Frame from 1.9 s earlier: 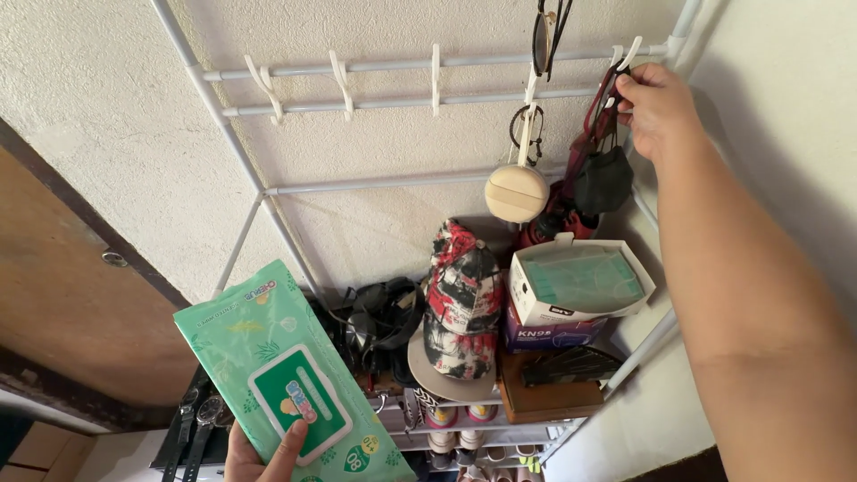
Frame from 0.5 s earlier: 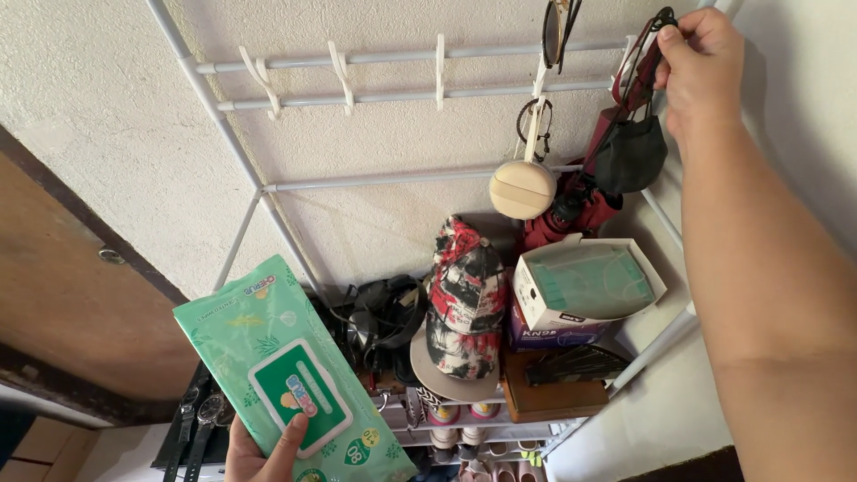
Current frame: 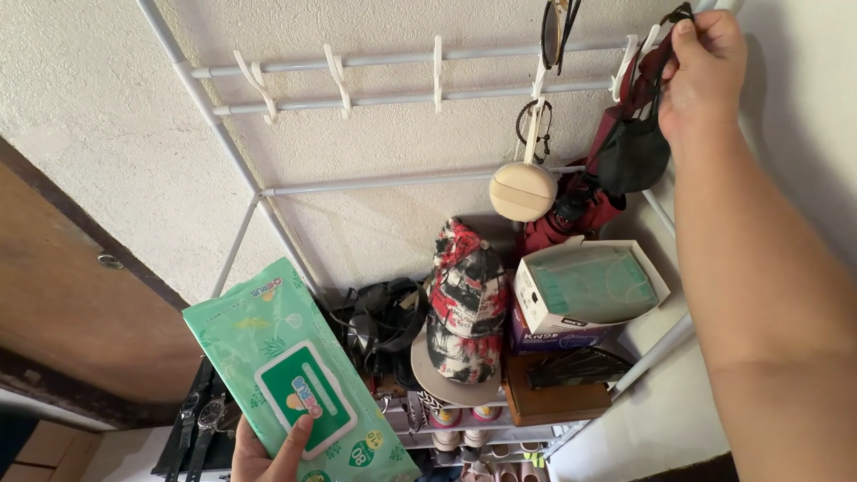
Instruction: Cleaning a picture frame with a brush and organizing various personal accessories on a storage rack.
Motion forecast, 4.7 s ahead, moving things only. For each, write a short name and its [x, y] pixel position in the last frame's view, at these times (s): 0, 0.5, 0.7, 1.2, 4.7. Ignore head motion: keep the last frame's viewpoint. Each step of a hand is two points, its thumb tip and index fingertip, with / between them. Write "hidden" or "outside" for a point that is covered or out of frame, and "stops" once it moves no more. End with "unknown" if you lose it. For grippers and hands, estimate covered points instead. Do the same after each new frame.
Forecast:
green wet wipes pack: [296, 378] [307, 372] [315, 373] [467, 310] [476, 382]
small black drawstring pouch: [632, 155] [616, 179] [630, 165] [630, 170] hidden
left hand: [304, 417]/[284, 387] [314, 410]/[294, 382] [322, 410]/[302, 383] [450, 343]/[432, 306] [511, 328]/[511, 306]
right hand: [678, 22]/[683, 27] [684, 56]/[684, 63] [681, 29]/[682, 39] [671, 44]/[675, 43] unknown

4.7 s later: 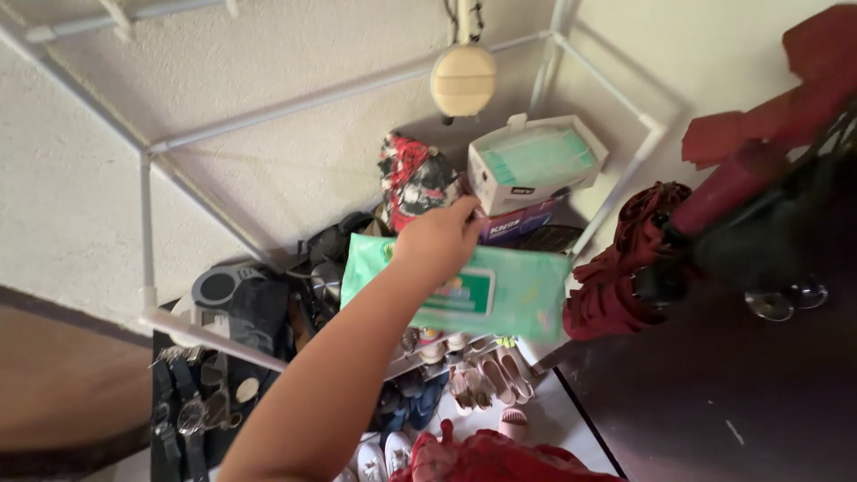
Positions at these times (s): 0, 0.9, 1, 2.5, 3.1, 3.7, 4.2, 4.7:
green wet wipes pack: [458, 288] outside outside outside [390, 423] [413, 432] outside outside
small black drawstring pouch: hidden hidden [539, 302] outside [439, 454] [428, 389] [424, 387] [403, 402]
dark red folded umbrella bundle: hidden hidden [455, 326] [402, 436] [410, 403] [405, 396] [401, 389] [399, 405]
left hand: [477, 226]/[470, 208] [332, 421]/[344, 427] [347, 429]/[363, 431] [394, 435]/[404, 423] [382, 372]/[386, 364] [378, 393]/[370, 389] [443, 422]/[418, 383] [450, 439]/[452, 427]

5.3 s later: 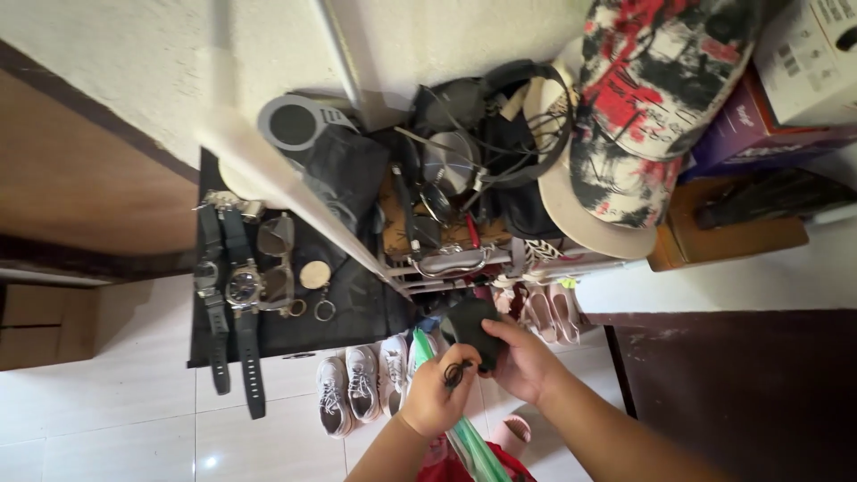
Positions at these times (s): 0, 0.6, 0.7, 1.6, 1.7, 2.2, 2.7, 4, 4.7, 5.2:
green wet wipes pack: [462, 435] [475, 432] [481, 429] [458, 319] [477, 311] outside outside hidden hidden hidden
small black drawstring pouch: [470, 329] [516, 106] [509, 116] [526, 119] stops
dark-framed sunglasses: hidden hidden hidden hidden hidden hidden hidden hidden [258, 246] [324, 242]
left hand: [474, 369]/[476, 358] [455, 335]/[459, 327] [455, 331]/[458, 327] [462, 257]/[477, 271] [479, 221]/[501, 240] outside unknown
right hand: [491, 322]/[473, 316] [510, 118]/[537, 62] [500, 123]/[527, 75] outside outside outside outside unknown

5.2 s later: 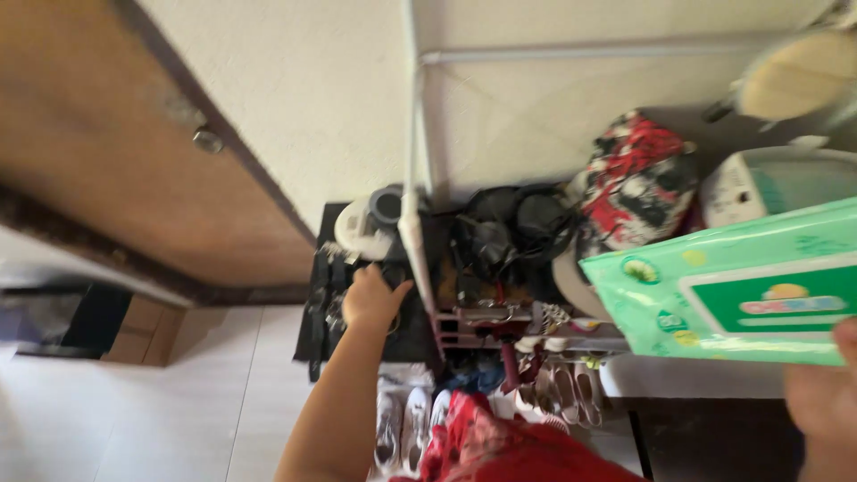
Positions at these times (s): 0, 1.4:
round beige case with strap: [797, 76] [815, 79]
left hand: [411, 284]/[373, 275] outside

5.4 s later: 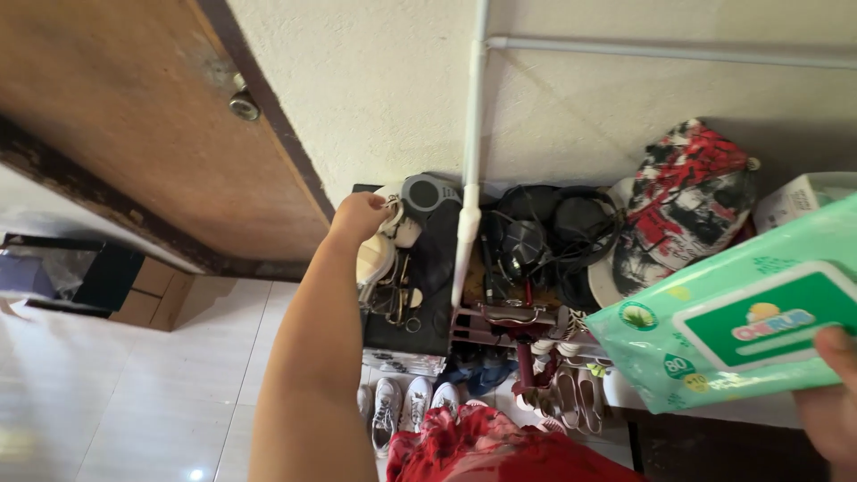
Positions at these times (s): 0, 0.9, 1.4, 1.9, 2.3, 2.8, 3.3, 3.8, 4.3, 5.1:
green wet wipes pack: hidden [804, 309] outside outside outside outside outside outside outside outside
round beige case with strap: [374, 261] [392, 266] stops
left hand: [391, 210]/[383, 202] [766, 371]/[762, 311] [824, 379]/[829, 346] outside outside outside outside outside outside outside

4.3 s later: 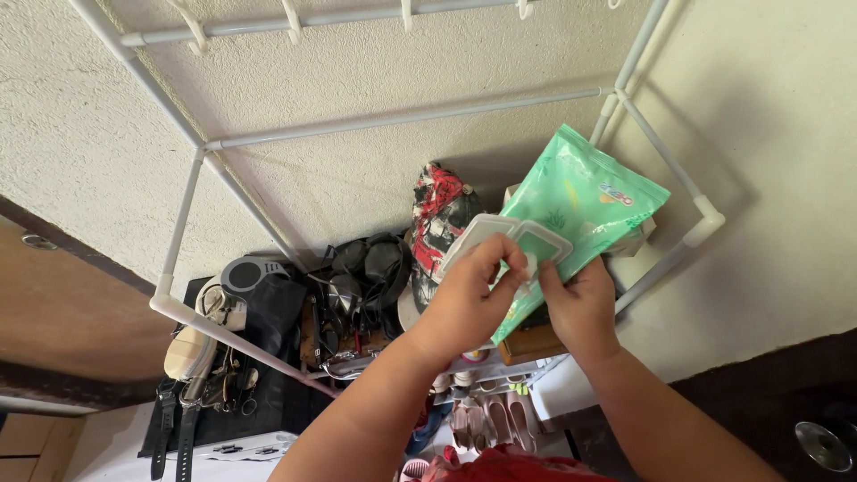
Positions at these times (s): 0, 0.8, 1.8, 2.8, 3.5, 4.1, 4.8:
green wet wipes pack: [565, 221] [513, 267] [521, 264] [545, 245] [570, 206] [570, 232] [544, 251]
white wet wipe: [526, 270] [512, 262] [532, 230] [396, 310] [509, 355] hidden hidden
left hand: [521, 276]/[517, 270] [507, 256]/[499, 254] [520, 208]/[519, 208] [273, 139]/[245, 131] [510, 302]/[520, 252] [518, 320]/[549, 267] [554, 342]/[544, 290]
right hand: [546, 260]/[552, 242] [517, 261]/[546, 219] [528, 244]/[581, 154] [543, 239]/[600, 160] [572, 229]/[559, 208] [563, 255]/[552, 240] [548, 271]/[540, 255]

